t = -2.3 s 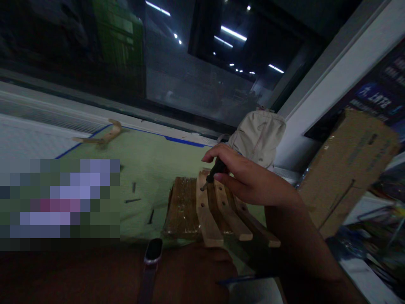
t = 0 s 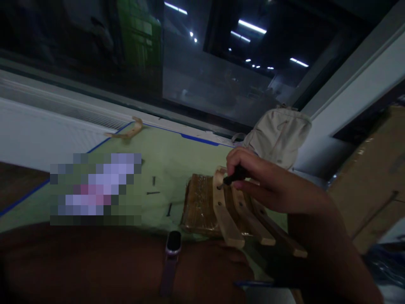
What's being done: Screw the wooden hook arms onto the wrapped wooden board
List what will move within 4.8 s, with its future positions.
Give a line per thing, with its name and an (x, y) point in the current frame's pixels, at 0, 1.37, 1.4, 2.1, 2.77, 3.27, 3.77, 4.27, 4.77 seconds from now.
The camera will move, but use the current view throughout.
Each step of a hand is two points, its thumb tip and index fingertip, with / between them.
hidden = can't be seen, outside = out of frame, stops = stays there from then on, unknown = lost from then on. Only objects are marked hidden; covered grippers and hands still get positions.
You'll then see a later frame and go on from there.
right hand: (234, 180)/(228, 177) (224, 163)/(230, 166) (226, 164)/(228, 164) (240, 169)/(228, 162) (233, 175)/(231, 175) (237, 175)/(230, 173) (237, 184)/(234, 175) (234, 180)/(229, 168) (233, 174)/(230, 174)

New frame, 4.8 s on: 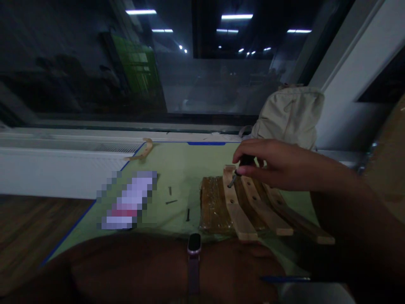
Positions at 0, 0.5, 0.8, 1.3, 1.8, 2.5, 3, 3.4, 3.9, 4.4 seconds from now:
small black-handled screwdriver: (240, 167) (242, 170) (241, 170) (242, 174) (241, 175) (239, 163) (234, 164) (233, 167) (241, 170) (238, 169)
right hand: (235, 170)/(235, 171) (230, 165)/(248, 166) (240, 173)/(241, 169) (239, 182)/(232, 175) (242, 183)/(232, 177) (229, 167)/(234, 160) (224, 168)/(228, 161) (232, 163)/(225, 158) (239, 173)/(232, 167) (236, 176)/(229, 171)

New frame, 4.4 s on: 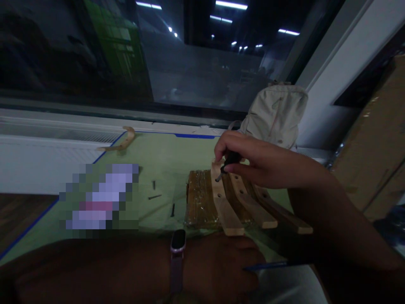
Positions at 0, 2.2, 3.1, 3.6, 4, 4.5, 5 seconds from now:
small black-handled screwdriver: (228, 162) (226, 160) (229, 161) (228, 158) (229, 158) (230, 150) (228, 159)
right hand: (225, 169)/(218, 164) (220, 164)/(221, 159) (222, 167)/(221, 156) (219, 154)/(224, 152) (226, 164)/(227, 158) (217, 166)/(215, 153) (254, 145)/(252, 137)

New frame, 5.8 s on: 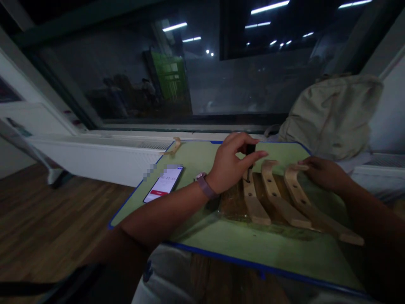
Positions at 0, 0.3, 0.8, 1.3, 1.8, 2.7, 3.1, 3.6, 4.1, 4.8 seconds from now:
left hand: (264, 151)/(257, 146) (263, 148)/(261, 142) (260, 150)/(260, 139) (258, 150)/(258, 141) (257, 150)/(255, 141) (255, 148)/(260, 139) (262, 148)/(257, 137) (255, 147)/(252, 143) (256, 147)/(259, 142) (260, 152)/(261, 146)

